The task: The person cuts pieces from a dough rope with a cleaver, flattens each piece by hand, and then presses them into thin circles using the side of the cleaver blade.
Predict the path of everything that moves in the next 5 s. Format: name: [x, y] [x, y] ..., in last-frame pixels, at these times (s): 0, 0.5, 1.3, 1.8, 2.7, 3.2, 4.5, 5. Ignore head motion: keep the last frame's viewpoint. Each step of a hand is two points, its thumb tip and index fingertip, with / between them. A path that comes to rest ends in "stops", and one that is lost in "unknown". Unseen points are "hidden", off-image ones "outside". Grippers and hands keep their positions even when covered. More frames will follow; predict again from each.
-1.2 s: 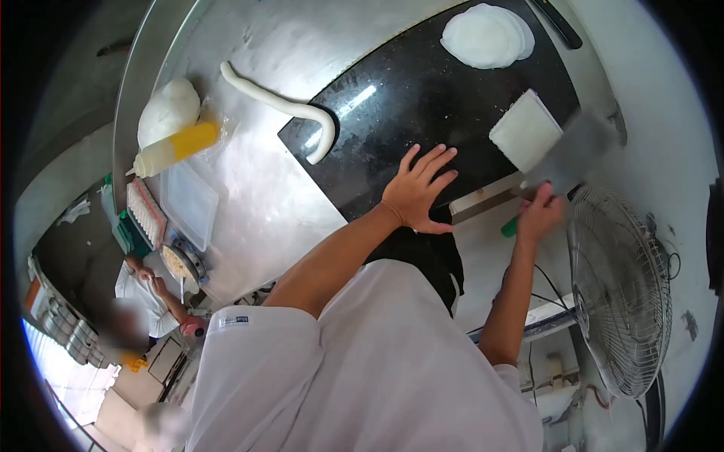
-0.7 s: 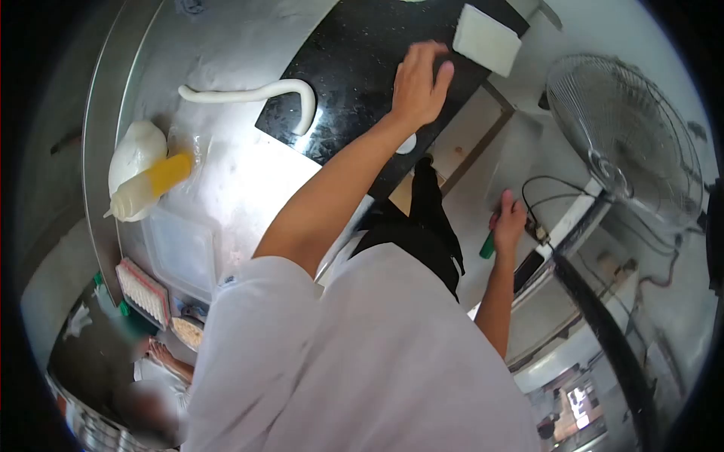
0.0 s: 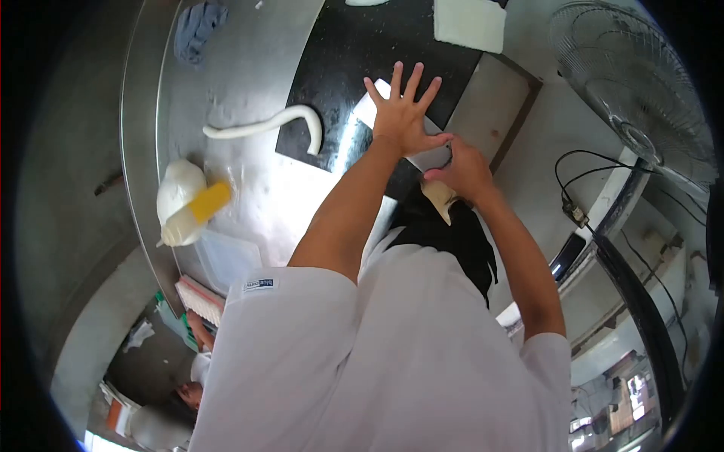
cleaver with green handle: [405, 127] [412, 116] [419, 140] [423, 117] [425, 93] [427, 80] [466, 210] [404, 173]
left hand: [448, 134]/[434, 77] [451, 131]/[459, 73] [453, 159]/[467, 100] [463, 125]/[458, 63] [470, 98]/[448, 32] [465, 92]/[454, 27] [416, 120]/[426, 116] [401, 136]/[410, 129]
right hand: [429, 170]/[441, 135] [426, 165]/[447, 134] [431, 174]/[454, 143] [451, 158]/[468, 115] [460, 133]/[470, 95] [452, 123]/[460, 89] [469, 236]/[478, 222] [423, 198]/[430, 181]

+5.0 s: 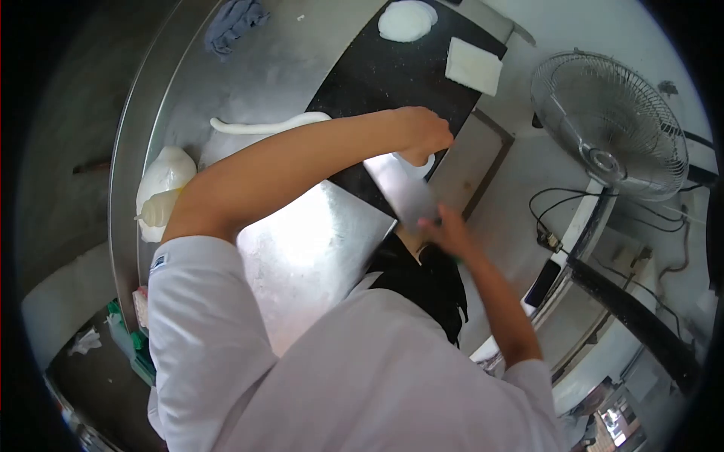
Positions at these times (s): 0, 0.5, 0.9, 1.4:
cleaver with green handle: [404, 192] [427, 170] [430, 137] [392, 145]
flattened white dough piece: [421, 163] [419, 54] [402, 19] hidden
left hand: [417, 147]/[424, 143] [418, 59]/[413, 35] [382, 32]/[359, 19] [381, 231]/[355, 227]
right hand: [421, 216]/[427, 202] [448, 200]/[456, 190] [466, 161]/[467, 152] [431, 163]/[415, 151]

